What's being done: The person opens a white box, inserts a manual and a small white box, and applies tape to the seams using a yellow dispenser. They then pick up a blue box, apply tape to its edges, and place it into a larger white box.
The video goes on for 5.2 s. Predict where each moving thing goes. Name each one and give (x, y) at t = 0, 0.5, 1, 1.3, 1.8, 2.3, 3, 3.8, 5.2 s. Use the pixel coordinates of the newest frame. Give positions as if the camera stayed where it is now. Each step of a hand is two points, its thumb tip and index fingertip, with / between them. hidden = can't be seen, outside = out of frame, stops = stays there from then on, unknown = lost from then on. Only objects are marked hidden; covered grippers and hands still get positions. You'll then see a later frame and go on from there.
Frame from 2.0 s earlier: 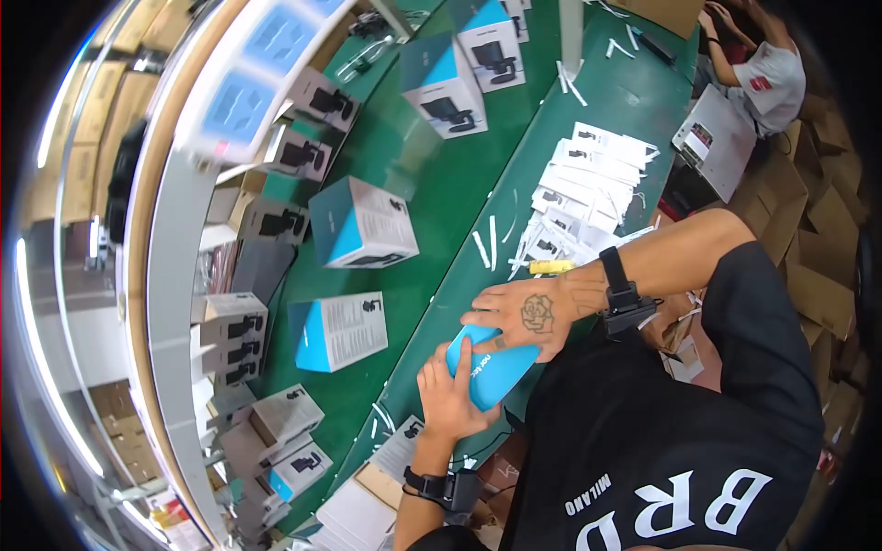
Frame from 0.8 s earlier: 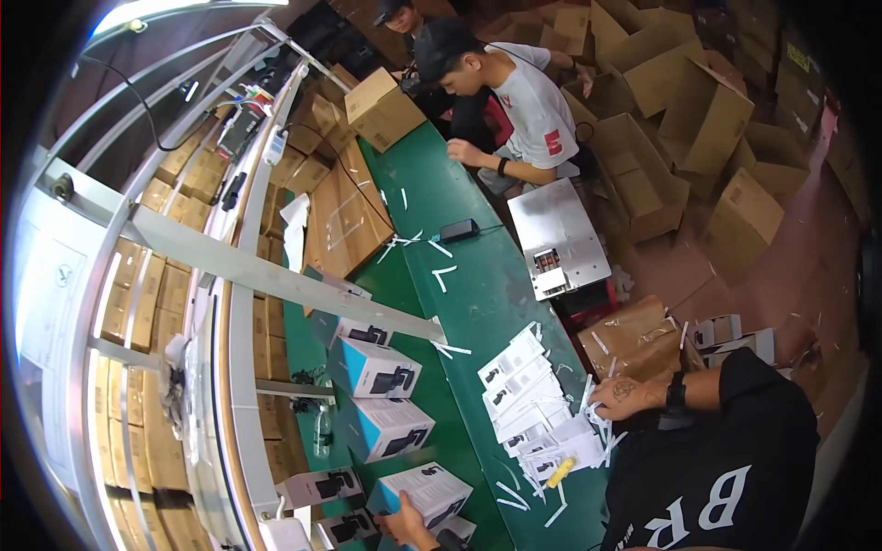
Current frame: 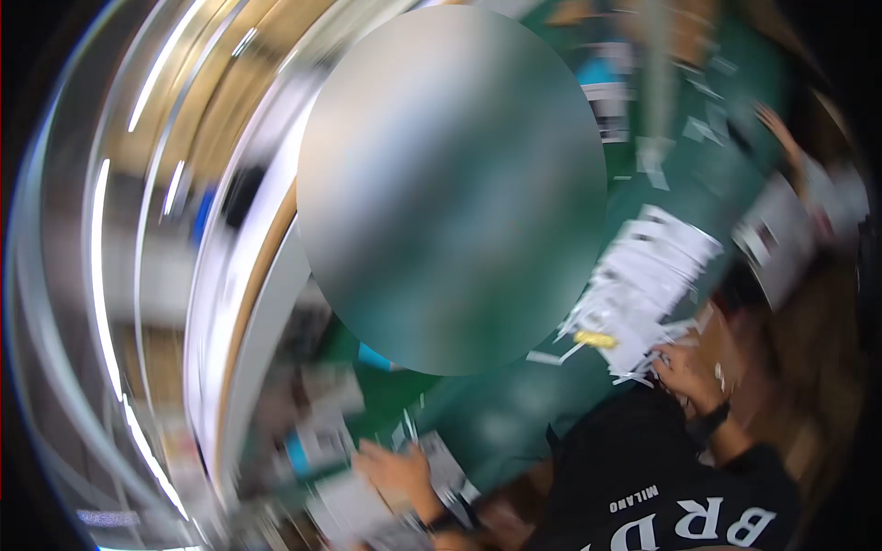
white product box with blue lid: (484, 224) (466, 236) stops
white product box with blue lid: (407, 482) (407, 494) (494, 398) (497, 403) (489, 400) (488, 406) (482, 409) (477, 407) hidden
yellow utility knife: (595, 339) (595, 339) (595, 339) (595, 339) (595, 339) (595, 339) (595, 339) (595, 339) (539, 418)
white paper manual: hidden (618, 326) (618, 326) (618, 326) (612, 306) (611, 361) (453, 449) hidden hidden
left hand: (414, 446)/(371, 440) (423, 489)/(413, 487) (516, 424)/(515, 417) (525, 431)/(525, 424) (476, 457)/(442, 450) (477, 458)/(464, 440) (469, 463)/(463, 447) (504, 428)/(452, 414) unknown
right hand: (655, 370)/(653, 359) (622, 362)/(614, 348) (615, 350)/(611, 319) (605, 344)/(605, 313) (618, 298)/(629, 301) (601, 373)/(595, 370) (476, 461)/(479, 463) (487, 417)/(484, 378) (540, 418)/(530, 418)

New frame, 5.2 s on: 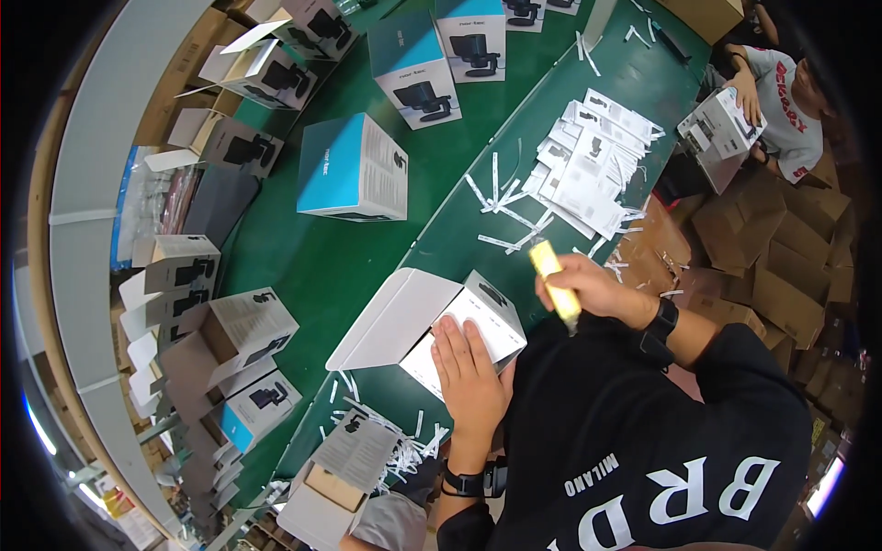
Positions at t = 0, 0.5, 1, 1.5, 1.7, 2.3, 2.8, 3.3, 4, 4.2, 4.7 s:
white product box with blue lid: hidden (461, 344) (461, 349) (459, 352) (456, 354) (453, 351) (454, 347) (452, 344) (454, 350) (456, 338) (436, 360)
yellow utility knife: (554, 282) (508, 300) (494, 298) (499, 314) (479, 313) (530, 299) (419, 380) (419, 379) (402, 394) (410, 394) (396, 408)
right hand: (549, 285)/(532, 290) (514, 305)/(507, 293) (498, 299)/(497, 290) (504, 318)/(499, 307) (481, 320)/(478, 307) (531, 312)/(532, 295) (431, 375)/(419, 366) (433, 377)/(419, 367) (423, 403)/(408, 398) (421, 390)/(410, 387) (417, 402)/(409, 397)

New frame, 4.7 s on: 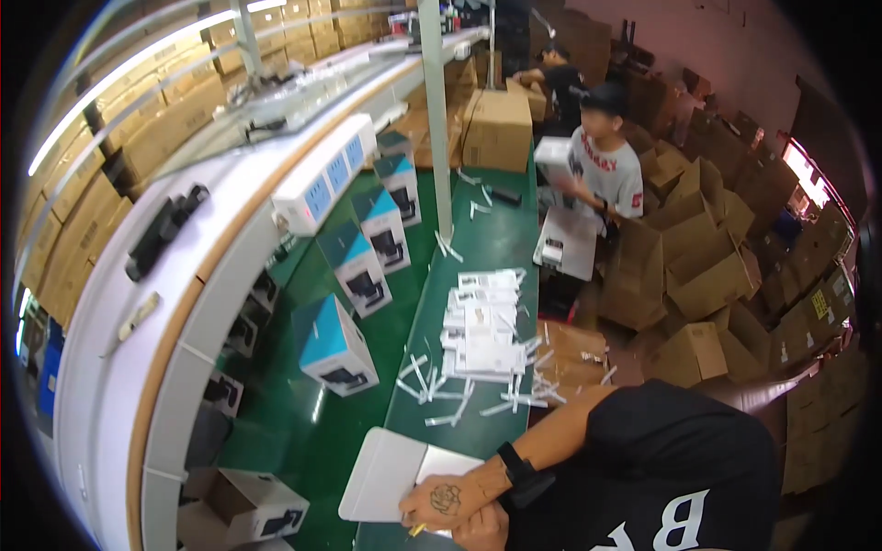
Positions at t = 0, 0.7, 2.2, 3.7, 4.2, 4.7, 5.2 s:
white product box with blue lid: (434, 482) (436, 484) (444, 488) (456, 491) (461, 491) (456, 488) (457, 486)
yellow utility knife: (418, 528) (440, 512) (486, 408) (506, 452) (500, 449) (497, 453) (519, 447)
left hand: (487, 501)/(482, 500) (494, 497)/(491, 487) (475, 492)/(471, 489) (484, 478)/(462, 463) (482, 476)/(464, 460) (476, 472)/(466, 451) (479, 464)/(465, 447)
right hand: (434, 522)/(426, 523) (438, 522)/(428, 518) (482, 405)/(490, 404) (512, 451)/(511, 450) (503, 450)/(503, 448) (501, 450)/(495, 440) (502, 446)/(482, 440)

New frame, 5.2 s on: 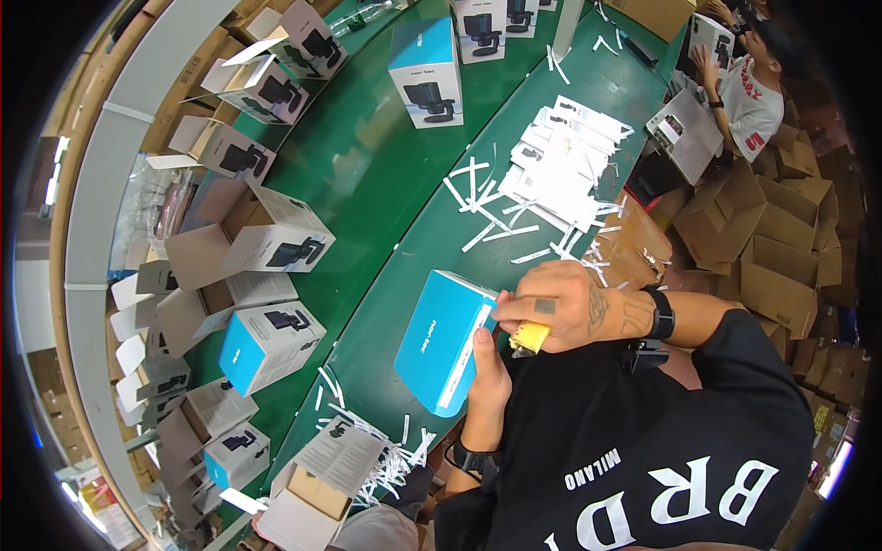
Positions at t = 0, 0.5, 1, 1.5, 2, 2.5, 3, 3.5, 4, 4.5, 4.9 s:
white product box with blue lid: (448, 340) (447, 337) (452, 334) (459, 325) (470, 313) (469, 333) (464, 340) (461, 337) (451, 351) (464, 346) (484, 331)
yellow utility knife: (529, 336) (523, 314) (528, 305) (497, 290) (566, 171) (530, 207) stops
left hand: (481, 331)/(478, 299) (480, 327)/(472, 298) (487, 319)/(479, 291) (513, 305)/(504, 281) (523, 290)/(522, 263) (519, 339)/(510, 308) (476, 412)/(414, 406) (480, 390)/(441, 367) (481, 408)/(441, 371) (494, 389)/(447, 355) (501, 377)/(440, 326)
right hand: (514, 328)/(497, 314) (509, 315)/(498, 300) (513, 309)/(508, 298) (517, 287)/(517, 267) (557, 198)/(555, 194) (542, 339)/(491, 314) (534, 347)/(502, 333) (525, 344)/(502, 342) (509, 369)/(486, 368) (498, 383)/(471, 375) (520, 377)/(496, 376)

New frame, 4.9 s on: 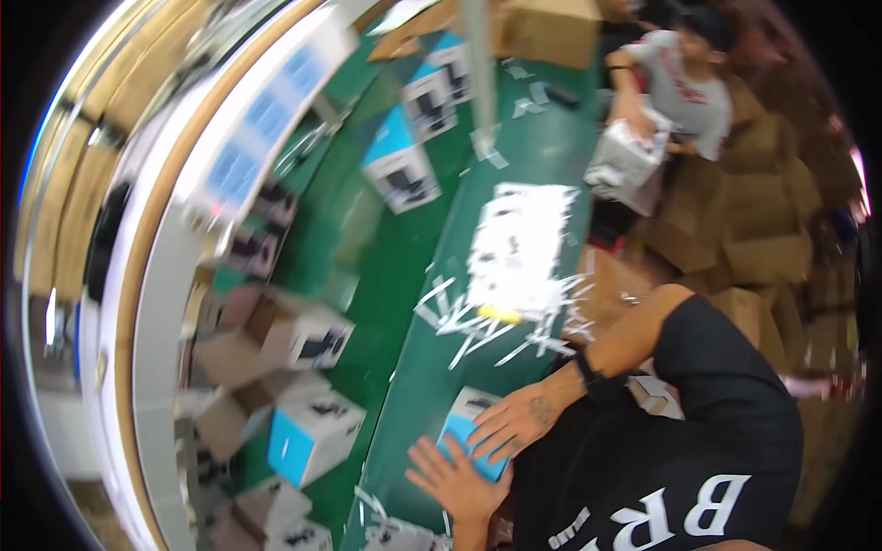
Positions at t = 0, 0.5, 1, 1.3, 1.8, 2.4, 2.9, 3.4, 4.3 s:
white product box with blue lid: (477, 433) (469, 438) (445, 366) (443, 370) (438, 369) (435, 378) (365, 232) (364, 228) (361, 221)
white product box with blue lid: (316, 434) (316, 434) (316, 434) (316, 434) (316, 434) (316, 434) (317, 416) (316, 439) (294, 485)
open white box with cardboard insert: (296, 331) (296, 331) (296, 331) (296, 331) (296, 331) (296, 331) (296, 331) (324, 321) (358, 319)
left hand: (502, 463)/(439, 438) (497, 454)/(436, 430) (469, 404)/(409, 363) (465, 409)/(413, 372) (464, 403)/(413, 369) (459, 423)/(412, 379) (308, 410)/(267, 452) (307, 440)/(260, 459) (245, 407)/(247, 406)
right hand: (517, 460)/(495, 464) (505, 441)/(464, 435) (484, 366)/(433, 361) (482, 364)/(433, 363) (480, 366)/(430, 363) (483, 363)/(434, 361) (373, 230)/(358, 196) (284, 284)/(275, 267) (382, 336)/(379, 330)

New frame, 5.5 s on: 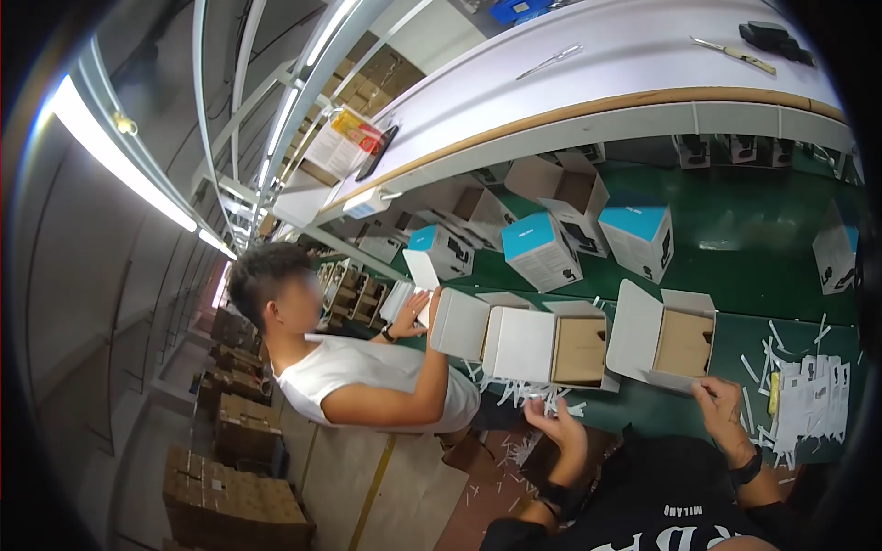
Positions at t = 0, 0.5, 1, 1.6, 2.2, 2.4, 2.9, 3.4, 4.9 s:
open white box with cardboard insert: (681, 340) (675, 347) (697, 361) (680, 373) (691, 369) (693, 366) (706, 372) (706, 376) (683, 376)
white paper manual: hidden (796, 396) (789, 396) (818, 381) (670, 365) (691, 360) (733, 366) (704, 358) hidden
left hand: (560, 397)/(533, 397) (663, 383)/(645, 362) (649, 372)/(657, 354) (636, 373)/(639, 360) (642, 383)/(648, 371) (646, 372)/(641, 356) (654, 378)/(650, 346) (657, 380)/(657, 351) (712, 402)/(721, 359)
right hand: (698, 387)/(698, 387) (756, 387)/(758, 371) (787, 404)/(805, 383) (806, 393)/(809, 390) (665, 397)/(673, 384) (668, 385)/(679, 371) (700, 382)/(717, 344) (676, 398)/(697, 351) (717, 389)/(737, 355)

